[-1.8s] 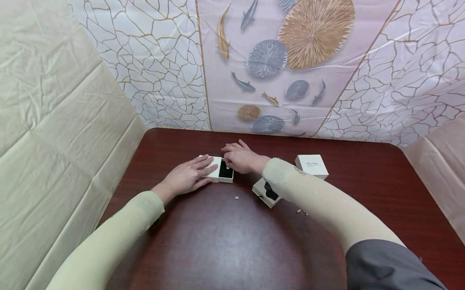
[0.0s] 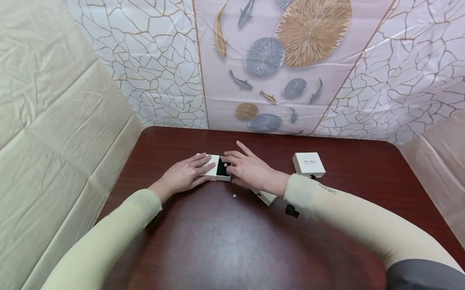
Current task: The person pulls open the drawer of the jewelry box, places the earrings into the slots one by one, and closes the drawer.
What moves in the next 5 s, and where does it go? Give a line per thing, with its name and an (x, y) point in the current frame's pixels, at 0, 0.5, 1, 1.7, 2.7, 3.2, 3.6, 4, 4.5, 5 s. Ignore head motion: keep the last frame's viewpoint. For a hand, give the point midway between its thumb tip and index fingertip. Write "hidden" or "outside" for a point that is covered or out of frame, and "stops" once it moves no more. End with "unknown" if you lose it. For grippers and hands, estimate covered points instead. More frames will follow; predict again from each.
right hand: (238, 178) (241, 192) (242, 194) (240, 198) (231, 216) (230, 212) stops

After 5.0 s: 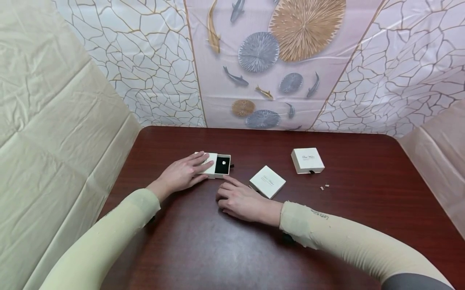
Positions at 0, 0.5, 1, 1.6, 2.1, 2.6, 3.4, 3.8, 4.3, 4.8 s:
right hand: (228, 207) (228, 204) (233, 188) (234, 166) (230, 163) (229, 167) (229, 168) (229, 167) (234, 161) (240, 165)

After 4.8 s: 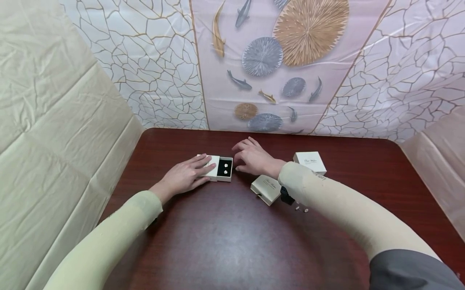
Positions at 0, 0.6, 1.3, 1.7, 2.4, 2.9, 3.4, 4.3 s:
right hand: (242, 167) (240, 170) (239, 170) (236, 169) (230, 169) (228, 170) (228, 170) (236, 169)

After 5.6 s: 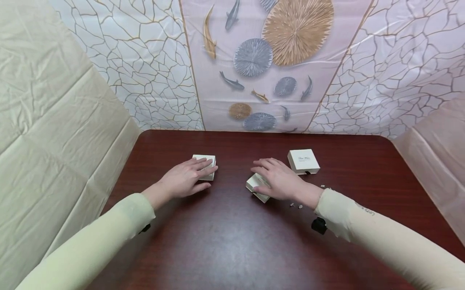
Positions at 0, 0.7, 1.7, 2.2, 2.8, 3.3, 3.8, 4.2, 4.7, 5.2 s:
white drawer jewelry box: (260, 187) (261, 185) (260, 178) (259, 174) (258, 172) (258, 172) (257, 172) (255, 173) stops
left hand: (218, 176) (222, 188) (224, 199) (225, 200) stops
right hand: (257, 178) (264, 186) (263, 182) (261, 179) (263, 176) (254, 174) (251, 173) (249, 175) (249, 180) (252, 178)

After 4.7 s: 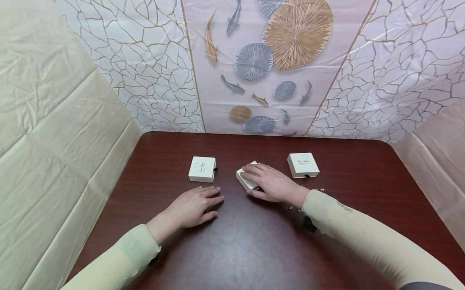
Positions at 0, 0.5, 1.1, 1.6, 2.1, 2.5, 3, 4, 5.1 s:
right hand: (249, 182) (251, 181) (251, 180) (253, 181) (254, 180) (255, 177) (265, 170) (275, 168) (271, 171)

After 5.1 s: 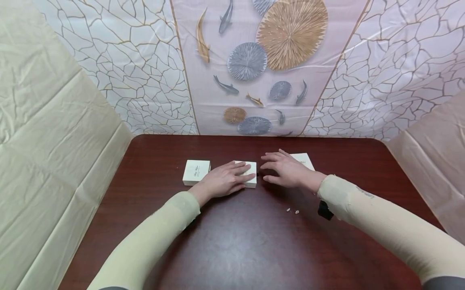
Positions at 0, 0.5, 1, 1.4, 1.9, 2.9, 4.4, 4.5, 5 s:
right hand: (267, 172) (265, 173) (264, 175) (264, 175) (263, 175) (259, 176) (272, 175) stops

